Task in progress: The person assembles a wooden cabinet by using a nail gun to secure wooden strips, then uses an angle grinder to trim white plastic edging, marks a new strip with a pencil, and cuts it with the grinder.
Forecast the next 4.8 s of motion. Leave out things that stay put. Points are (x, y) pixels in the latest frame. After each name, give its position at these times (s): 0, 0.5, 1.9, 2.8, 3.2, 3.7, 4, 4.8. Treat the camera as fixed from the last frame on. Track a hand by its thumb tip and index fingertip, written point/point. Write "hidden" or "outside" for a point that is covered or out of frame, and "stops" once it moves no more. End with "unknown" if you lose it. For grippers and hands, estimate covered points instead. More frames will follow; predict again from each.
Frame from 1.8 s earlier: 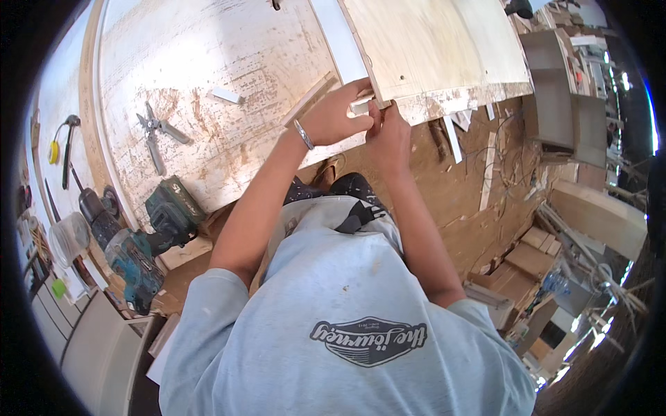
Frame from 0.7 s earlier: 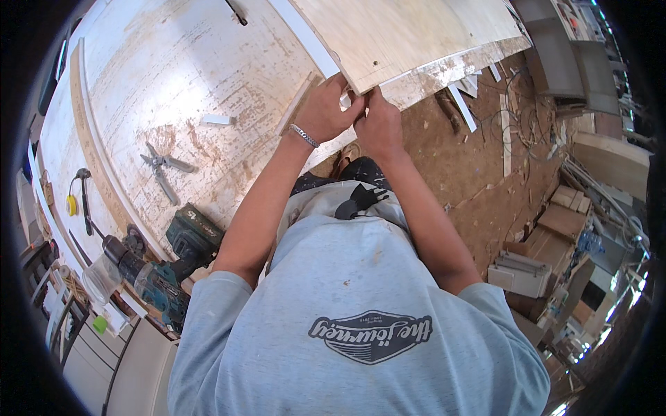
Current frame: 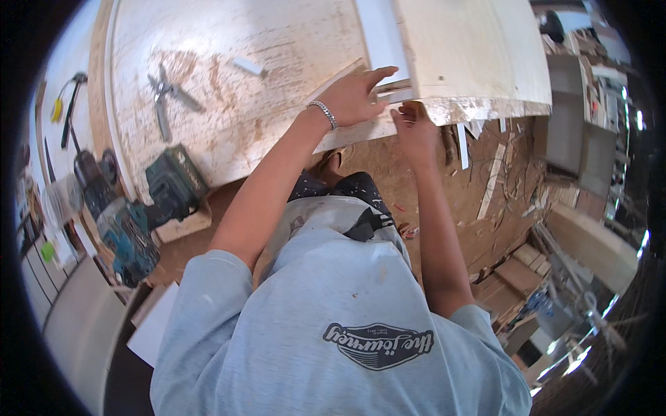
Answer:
left hand: (386, 104)/(389, 72) (383, 106)/(386, 81) (375, 93)/(385, 83) (374, 95)/(383, 83) (374, 95)/(383, 84) (365, 99)/(381, 80) (374, 109)/(375, 89) (382, 105)/(377, 92)
right hand: (393, 112)/(406, 105) (390, 98)/(399, 103) (399, 115)/(406, 101) (385, 104)/(390, 104) (383, 104)/(388, 104) (389, 106)/(399, 97) (418, 95)/(422, 97) (419, 87)/(423, 98)

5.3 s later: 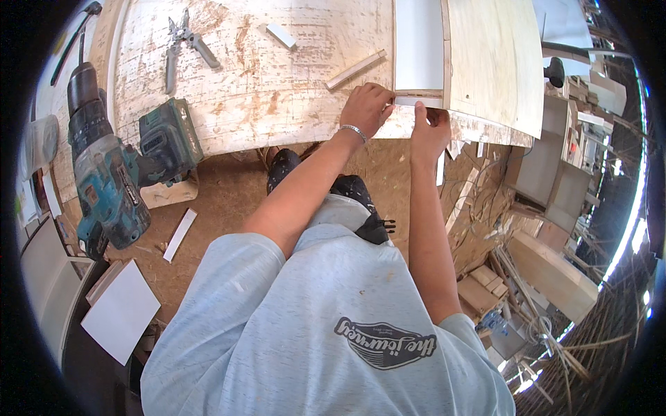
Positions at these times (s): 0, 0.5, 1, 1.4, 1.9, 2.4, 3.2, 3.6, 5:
short white-faced wooden strip: (417, 101) (407, 96) (386, 82) (388, 79) (382, 75) (383, 75) (392, 78) (416, 94) (419, 96)
left hand: (393, 108)/(392, 98) (397, 105)/(391, 80) (379, 94)/(369, 79) (382, 90)/(366, 83) (376, 83)/(363, 86) (377, 85)/(367, 85) (386, 90)/(373, 90) (414, 88)/(391, 72) (411, 92)/(393, 78)
right hand: (421, 102)/(429, 103) (413, 144)/(415, 139) (391, 211)/(387, 213) (396, 220)/(392, 222) (401, 225)/(397, 225) (406, 216)/(400, 216) (411, 205)/(407, 207) stops

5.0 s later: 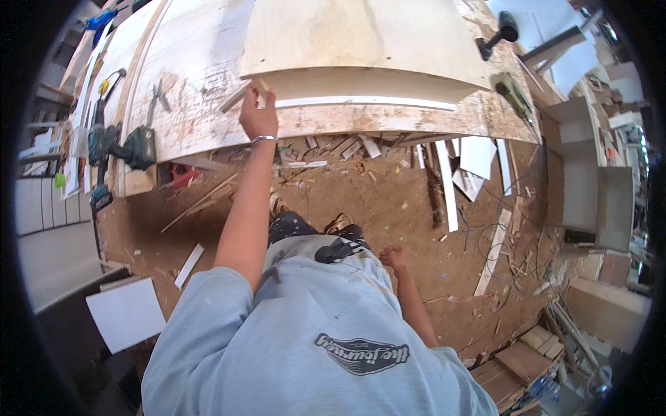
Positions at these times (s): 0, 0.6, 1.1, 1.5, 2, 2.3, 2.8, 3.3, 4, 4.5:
green pneumatic nail gun: (512, 96) (512, 96) (512, 96) (512, 96) (512, 96) (512, 96) (510, 93) (508, 97) (501, 5) outside
left hand: (273, 92)/(256, 87) (271, 125)/(257, 113) (274, 120)/(267, 114) (271, 120)/(264, 116) (259, 120)/(257, 113) (253, 122)/(248, 116) (268, 113)/(260, 115) (271, 108)/(263, 113) (278, 101)/(261, 97) (284, 85)/(262, 74)
right hand: (385, 248)/(382, 250) (389, 210)/(387, 213) (317, 79)/(319, 77) (300, 71)/(305, 70) (417, 62)/(416, 55) (527, 99)/(531, 98) (514, 110)/(519, 104) (510, 105)/(513, 98) (514, 15)/(505, 13) (343, 1)/outside

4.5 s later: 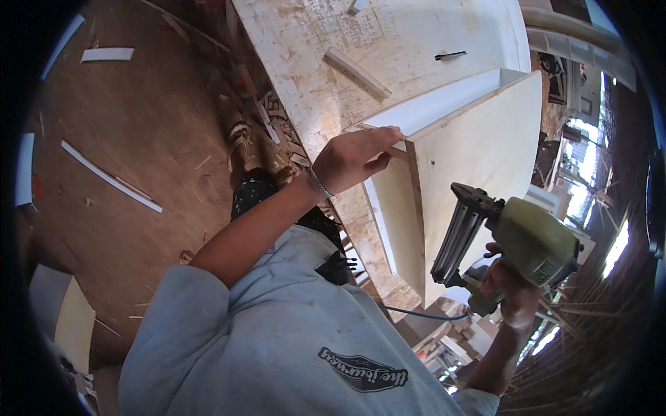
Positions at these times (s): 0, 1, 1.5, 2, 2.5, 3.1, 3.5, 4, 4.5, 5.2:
short white-faced wooden strip: (393, 147) (379, 139) stops
green pneumatic nail gun: (510, 244) (508, 225) stops
left hand: (385, 156)/(400, 134) (396, 165)/(411, 139) (396, 164)/(409, 137) (394, 164)/(407, 141) stops
right hand: (496, 272)/(498, 246) (487, 247)/(499, 222) (483, 256)/(498, 230) (484, 248)/(499, 223) (482, 246)/(495, 222) (481, 245)/(495, 216) stops

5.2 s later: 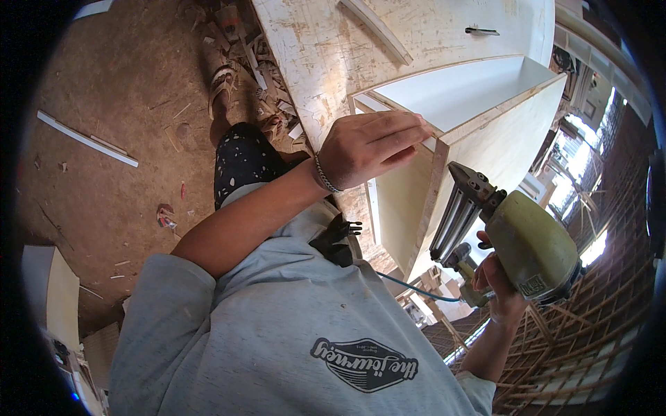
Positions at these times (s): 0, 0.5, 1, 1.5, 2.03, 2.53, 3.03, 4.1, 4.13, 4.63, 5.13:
plywood cabinet with white interior: (465, 144) (465, 144) (465, 144) (465, 144) (465, 144) (465, 144) (465, 144) (465, 144) (465, 144) (465, 144) (494, 198)
green pneumatic nail gun: (511, 240) (511, 241) (510, 242) (511, 240) (509, 240) (509, 240) (510, 245) (392, 255) (392, 253) (395, 257) (389, 273)
left hand: (406, 149)/(429, 132) (405, 150)/(428, 132) (407, 149)/(426, 132) (406, 148)/(427, 132) (407, 147)/(428, 130) (407, 148)/(428, 130) (401, 144)/(424, 128) (321, 81)/(321, 63) (320, 82)/(318, 56) (362, 0)/(352, 2) (497, 102)/(472, 82)
right hand: (484, 259)/(508, 227) (485, 260)/(508, 227) (482, 259)/(501, 229) (482, 261)/(497, 239) (481, 261)/(503, 230) (480, 260)/(501, 232) (493, 269)/(500, 244) (388, 270)/(401, 265) (387, 266)/(401, 263) (412, 261)/(406, 254) (428, 254)/(418, 254)

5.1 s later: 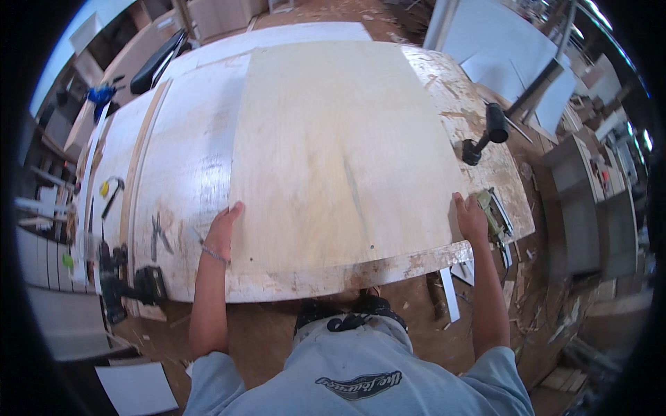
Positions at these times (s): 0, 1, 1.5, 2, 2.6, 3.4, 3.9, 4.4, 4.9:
plywood cabinet with white interior: (338, 156) (537, 150) (554, 154) (555, 153) (610, 150) (609, 165) (603, 166) (595, 168) (607, 181)
short white-faced wooden strip: hidden (525, 189) (553, 191) (557, 215) (606, 207) (609, 204) (605, 203) (597, 198) (604, 218)
left hand: (239, 203)/(245, 204) (585, 99)/(528, 89) (509, 36)/(493, 61) (507, 47)/(491, 77) (604, 213)/(605, 176) (586, 229)/(608, 207) (576, 231)/(605, 204) (574, 231)/(600, 206) (590, 241)/(596, 218)
right hand: (457, 194)/(468, 196) (536, 239)/(542, 201) (550, 216)/(547, 207) (550, 212)/(543, 202) (575, 204)/(596, 208) (585, 196)/(599, 188) (585, 195)/(613, 185) (567, 195)/(588, 173) (572, 221)/(588, 218)

